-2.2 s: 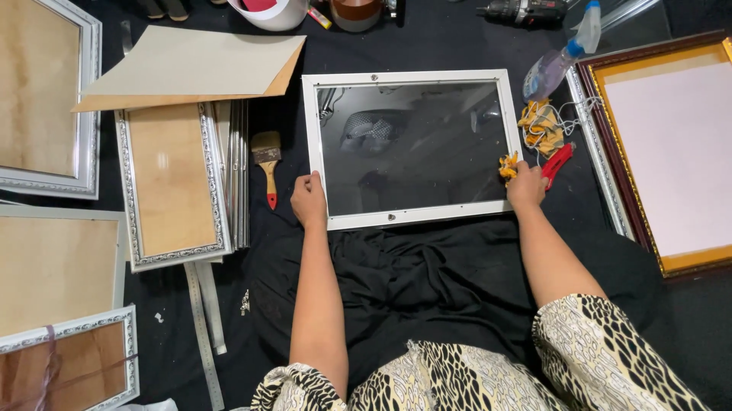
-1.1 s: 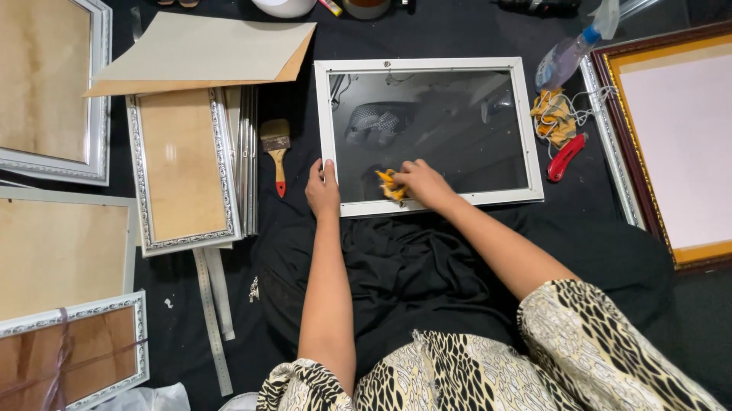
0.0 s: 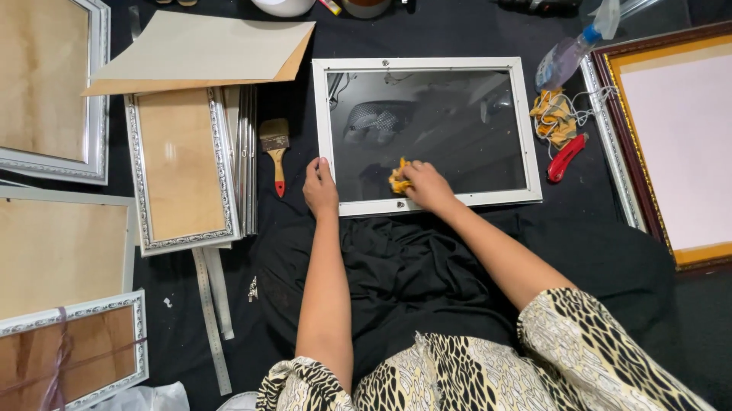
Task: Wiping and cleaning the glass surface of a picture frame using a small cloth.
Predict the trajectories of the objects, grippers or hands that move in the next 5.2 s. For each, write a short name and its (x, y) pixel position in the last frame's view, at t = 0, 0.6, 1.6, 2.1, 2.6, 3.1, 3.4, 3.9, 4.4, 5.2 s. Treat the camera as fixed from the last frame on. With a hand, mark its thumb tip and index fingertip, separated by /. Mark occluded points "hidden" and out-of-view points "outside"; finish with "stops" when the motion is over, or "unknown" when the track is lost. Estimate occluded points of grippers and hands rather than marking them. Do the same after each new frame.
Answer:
small yellow wiping cloth: (399, 178) (411, 164) (382, 147) (399, 129) (501, 125) (328, 126) (401, 99) (487, 93) (332, 74) (434, 73)
left hand: (322, 159)/(318, 160) (309, 161)/(317, 159) (309, 152)/(320, 161) (305, 151)/(319, 165) (308, 148)/(323, 165) (305, 147)/(321, 167) (311, 149)/(321, 166) stops
right hand: (408, 191)/(405, 178) (425, 177)/(418, 165) (388, 165)/(382, 148) (411, 149)/(398, 131) (495, 136)/(502, 122) (332, 142)/(328, 122) (411, 116)/(404, 101) (483, 102)/(488, 95) (339, 91)/(333, 74) (446, 77)/(431, 72)

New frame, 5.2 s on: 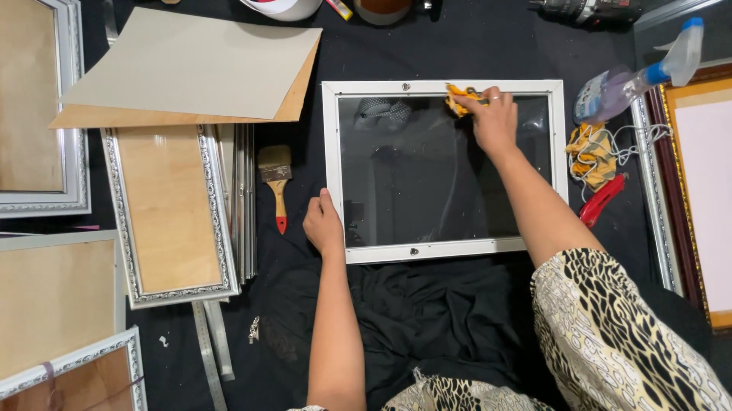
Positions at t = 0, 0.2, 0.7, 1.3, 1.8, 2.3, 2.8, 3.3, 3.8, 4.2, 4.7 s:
small yellow wiping cloth: (460, 100) (496, 99) (544, 96) (445, 112) (398, 141) (530, 168) (340, 204) (550, 199) (532, 172) (413, 192) (423, 213)
left hand: (322, 191)/(330, 209) (322, 191)/(331, 209) (322, 191)/(330, 209) (324, 189)/(334, 206) (320, 194)/(331, 208) (331, 190)/(329, 193) stops
right hand: (474, 106)/(456, 100) (507, 112)/(493, 98) (543, 108)/(546, 95) (441, 130)/(447, 111) (405, 162)/(401, 142) (522, 178)/(529, 163) (351, 218)/(341, 203) (546, 207)/(557, 194) (524, 183)/(533, 166) (414, 208)/(408, 186) (437, 213)/(431, 212)

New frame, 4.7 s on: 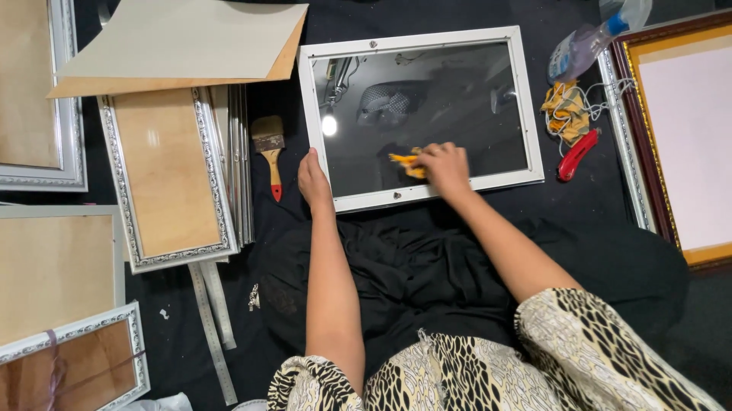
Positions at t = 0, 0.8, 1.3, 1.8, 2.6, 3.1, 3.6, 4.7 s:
white picture frame with glass: (419, 118) (422, 118) (419, 118) (419, 118) (415, 124) (415, 121) (415, 121) (396, 134)
small yellow wiping cloth: (411, 164) (428, 164) (335, 185) (499, 150) (491, 162) (491, 162) (492, 156) (499, 164)
left hand: (311, 148)/(315, 151) (317, 147)/(316, 151) (313, 146)/(311, 151) (319, 149)/(312, 154) (332, 163)/(306, 164) (364, 155)/(352, 144) (495, 166)/(497, 163) (500, 171)/(502, 174)
right hand: (424, 168)/(418, 167) (435, 176)/(430, 168) (343, 193)/(337, 190) (505, 160)/(498, 148) (521, 171)/(534, 167) (529, 140)/(531, 124) (536, 153)/(534, 146) (509, 152)/(514, 144)

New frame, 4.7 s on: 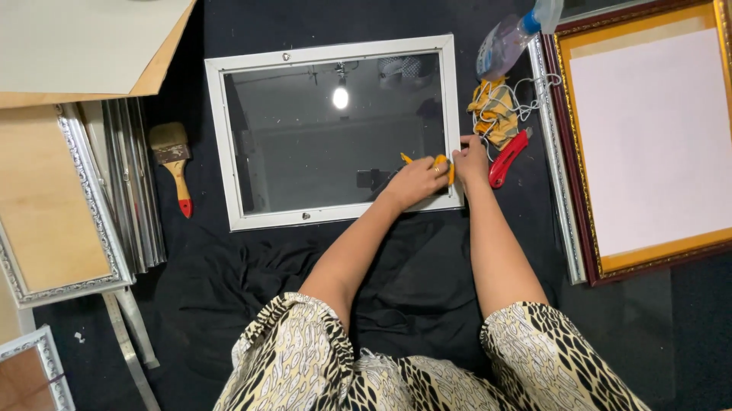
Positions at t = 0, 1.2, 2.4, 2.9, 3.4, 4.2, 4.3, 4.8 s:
small yellow wiping cloth: (439, 168) (433, 183) (423, 108) (423, 89) (420, 88) (381, 67) (383, 64) (392, 69)
left hand: (441, 175)/(442, 179) (429, 192)/(436, 190) (427, 118)/(432, 109) (426, 95)/(432, 83) (423, 96)/(429, 84) (374, 80)/(384, 66) (382, 78)/(385, 64) (383, 86)/(393, 69)
right hand: (454, 151)/(460, 141) (448, 141)/(453, 122) (451, 143)/(453, 122) (453, 145)/(450, 120) (448, 140)/(450, 116) stops

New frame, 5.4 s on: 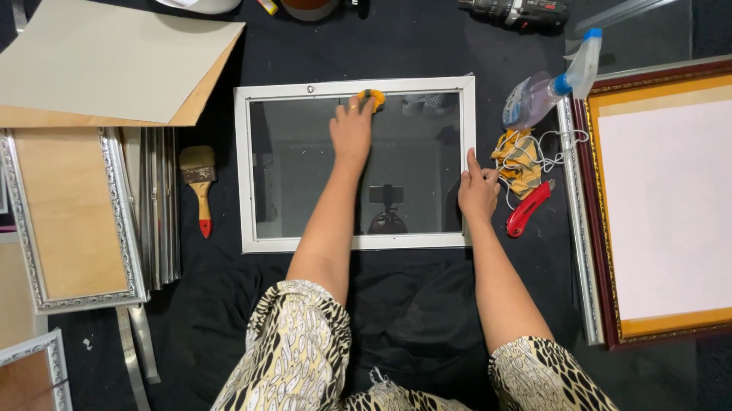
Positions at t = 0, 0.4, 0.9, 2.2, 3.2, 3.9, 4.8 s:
white picture frame with glass: (356, 164) (358, 164) (359, 163) (365, 164) (370, 166) (371, 154) (370, 156)
small yellow wiping cloth: (371, 100) (346, 98) (274, 99) (262, 123) (268, 117) (270, 129) (269, 184)
left hand: (362, 115)/(372, 101) (343, 118)/(350, 100) (280, 123)/(277, 101) (274, 141)/(257, 122) (274, 133)/(267, 116) (279, 146)/(264, 127) (274, 206)/(265, 188)

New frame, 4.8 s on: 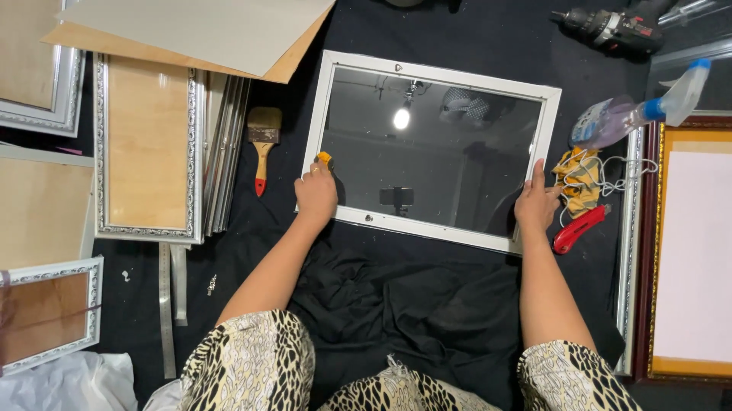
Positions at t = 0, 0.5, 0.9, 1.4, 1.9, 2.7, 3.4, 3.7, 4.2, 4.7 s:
small yellow wiping cloth: (324, 160) (323, 168) (323, 158) (316, 190) (309, 220) (413, 218) (419, 224) (452, 225) (509, 226) (457, 204)
left hand: (324, 182)/(319, 163) (322, 189)/(320, 171) (324, 177)/(320, 159) (341, 205)/(341, 202) (350, 211)/(349, 206) (415, 222)/(415, 213) (459, 226)/(457, 224) (462, 233)/(461, 229) (509, 242)/(508, 236) (483, 205)/(486, 194)

